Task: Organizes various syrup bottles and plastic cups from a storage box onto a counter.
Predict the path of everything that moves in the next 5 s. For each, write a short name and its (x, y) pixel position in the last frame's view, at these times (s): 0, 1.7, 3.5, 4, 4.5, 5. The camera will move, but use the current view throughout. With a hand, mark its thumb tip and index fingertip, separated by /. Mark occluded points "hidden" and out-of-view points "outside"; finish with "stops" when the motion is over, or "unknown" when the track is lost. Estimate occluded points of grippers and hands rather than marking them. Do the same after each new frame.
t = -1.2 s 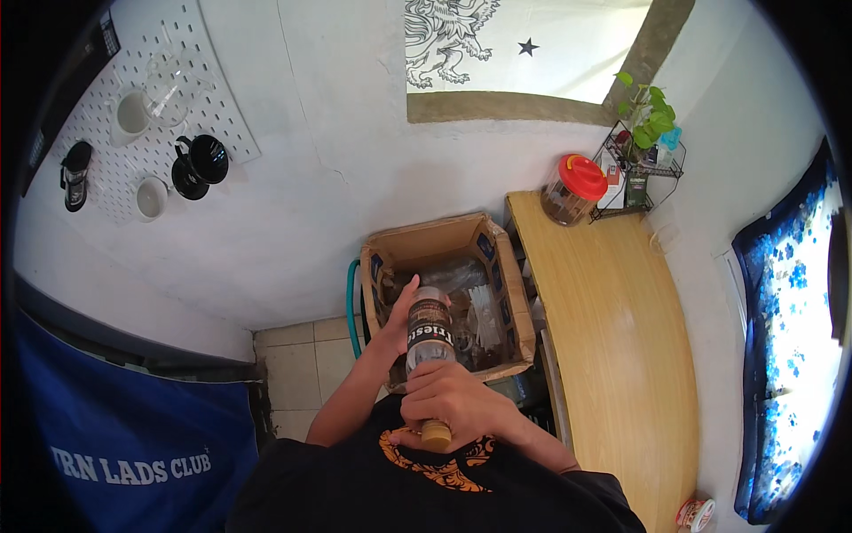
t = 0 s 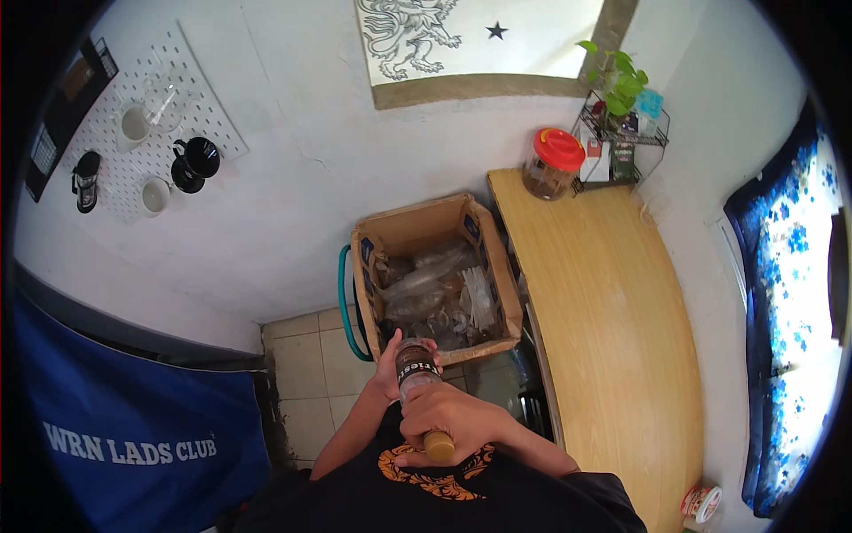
clear syrup bottle with gold cap and black label: (422, 386) (492, 469) outside hidden hidden hidden
left hand: (397, 328)/(431, 346) (480, 420)/(490, 443) outside outside outside outside
right hand: (406, 465)/(435, 441) (509, 497)/(494, 515) outside unknown

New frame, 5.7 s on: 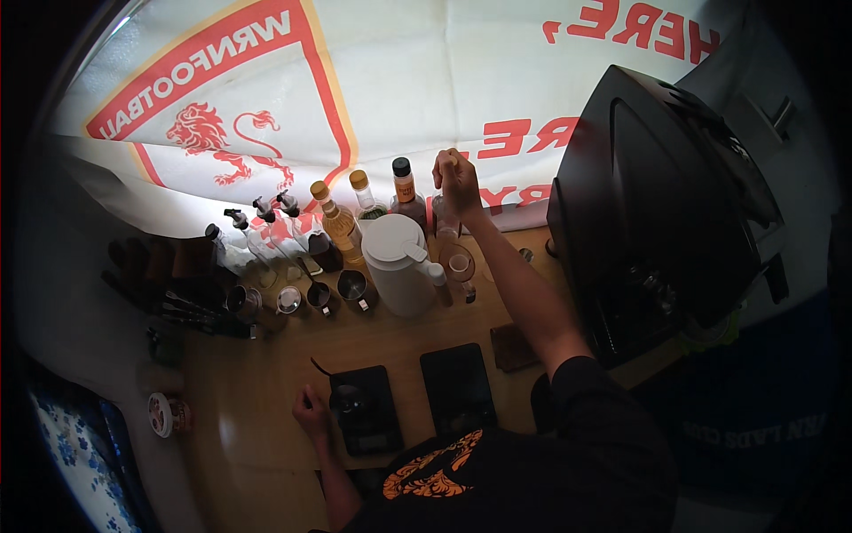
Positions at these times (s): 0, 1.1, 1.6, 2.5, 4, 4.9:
left hand: (307, 386)/(313, 400) (308, 386)/(312, 400) (308, 381)/(313, 394) (318, 394)/(320, 398) (445, 528)/(443, 528) outside
right hand: (442, 153)/(440, 173) (438, 153)/(439, 175) (439, 150)/(438, 167) (470, 383)/(474, 381) (415, 522)/(419, 512) outside

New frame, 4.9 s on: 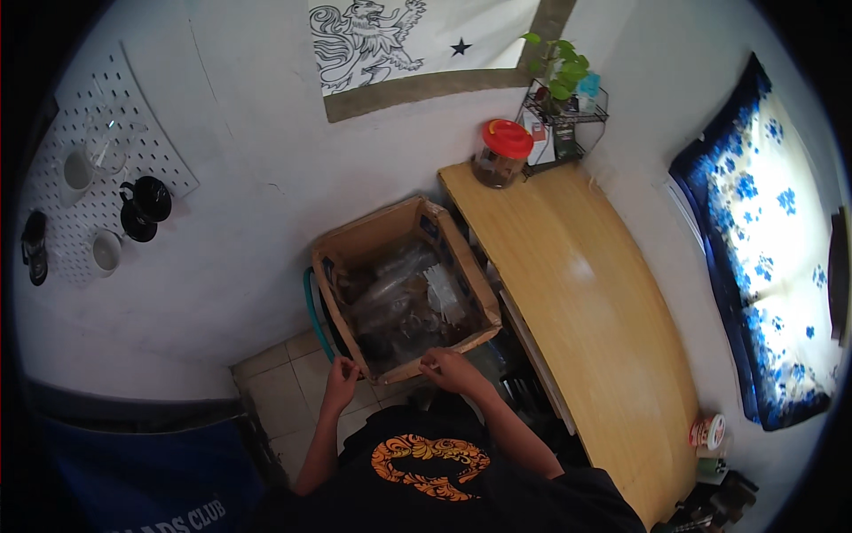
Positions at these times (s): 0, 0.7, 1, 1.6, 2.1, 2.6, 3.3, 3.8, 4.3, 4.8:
dark gray sauce bottle with black cap: hidden (373, 338) (373, 338) (373, 350) (402, 341) (382, 307) (376, 306) (368, 317) (360, 339) (353, 325)
left hand: (357, 367)/(353, 367) (382, 373)/(379, 368) (381, 357)/(374, 340) (376, 365)/(371, 350) (412, 347)/(396, 330) (339, 319)/(343, 328) (340, 316)/(379, 326) (344, 326)/(372, 326) (350, 326)/(378, 330) (339, 321)/(367, 316)
right hand: (423, 367)/(426, 361) (435, 349)/(439, 347) (434, 341)/(438, 338) (428, 356)/(433, 353) (396, 355)/(389, 337) (377, 277)/(385, 283) (389, 241)/(395, 250) (356, 277)/(369, 278) (333, 342)/(345, 330) (333, 332)/(342, 318)

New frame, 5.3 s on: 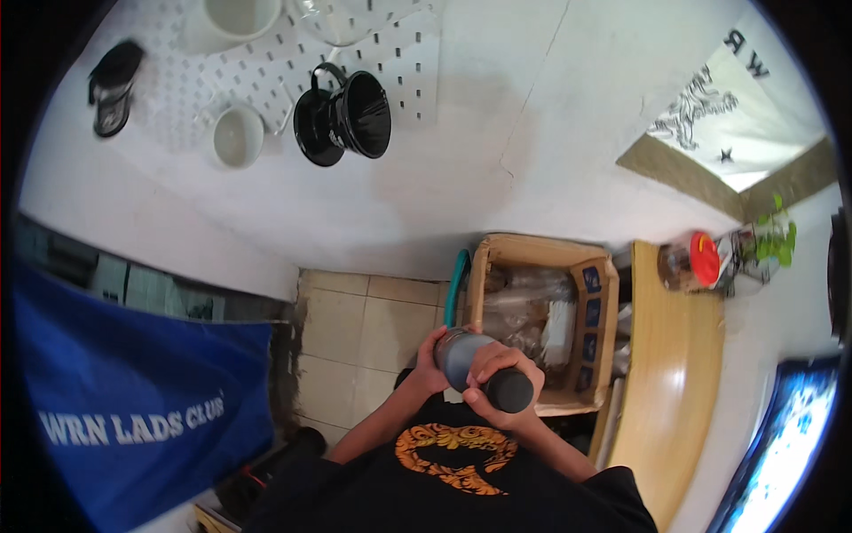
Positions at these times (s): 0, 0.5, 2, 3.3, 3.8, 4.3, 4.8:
dark gray sauce bottle with black cap: (471, 362) (437, 357) (486, 509) outside outside outside outside
left hand: (443, 325)/(476, 328) (439, 298)/(462, 312) (451, 496)/(505, 481) outside outside outside outside
right hand: (465, 389)/(485, 376) (393, 394)/(413, 394) (472, 512)/(481, 518) outside outside unknown

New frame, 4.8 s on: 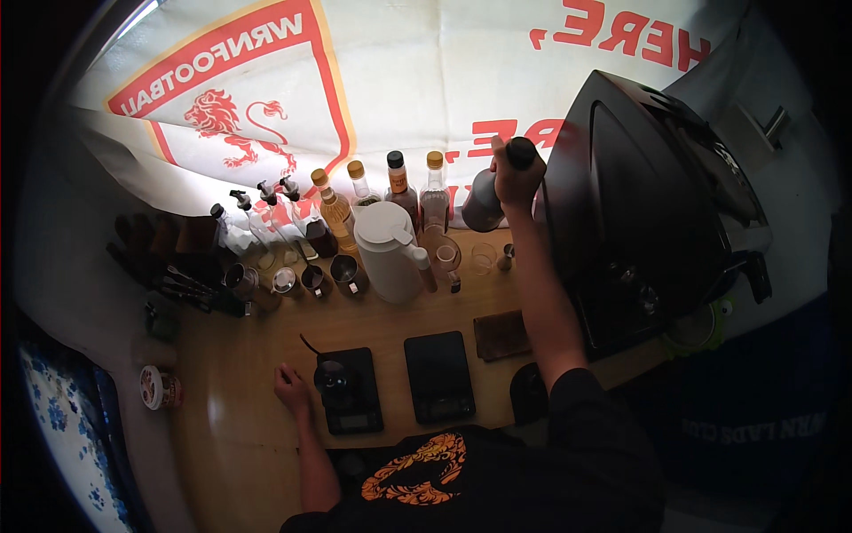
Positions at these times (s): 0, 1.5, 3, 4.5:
dark gray sauce bottle with black cap: (493, 193) (469, 206) (466, 216) hidden
left hand: (283, 363)/(292, 377) (282, 367)/(290, 381) (287, 365)/(289, 369) outside
right hand: (493, 141)/(499, 155) (460, 155)/(469, 165) (428, 350)/(430, 363) (385, 529)/(389, 525)

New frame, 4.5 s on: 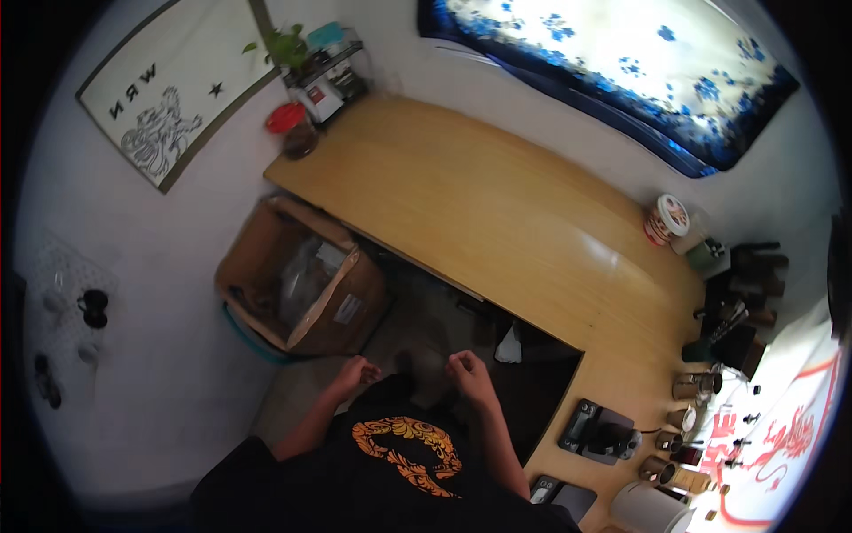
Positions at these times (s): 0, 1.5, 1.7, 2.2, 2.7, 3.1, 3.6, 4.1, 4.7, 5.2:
short stack of clear plastic cups with printed logo: hidden (322, 303) (322, 303) (322, 303) (326, 305) (318, 296) (315, 301) (326, 312) (315, 313) (340, 301)
long stack of clear plastic cups: (298, 270) (298, 270) (298, 270) (298, 270) (298, 270) (298, 270) (298, 270) (287, 288) (288, 289) (288, 297)
left hand: (365, 357)/(371, 363) (280, 307)/(287, 312) (286, 304)/(294, 310) (341, 333)/(344, 340) (345, 316)/(343, 334) (345, 306)/(345, 318) (338, 313)/(342, 320) (348, 325)/(347, 332) (345, 322)/(346, 329) (369, 314)/(362, 313)
right hand: (453, 356)/(452, 360) (311, 286)/(319, 290) (319, 278)/(327, 281) (351, 304)/(356, 300) (351, 292)/(353, 285) (352, 290)/(359, 287) (353, 307)/(360, 305) (309, 290)/(312, 280) (311, 271)/(319, 278) (302, 307)/(310, 304)

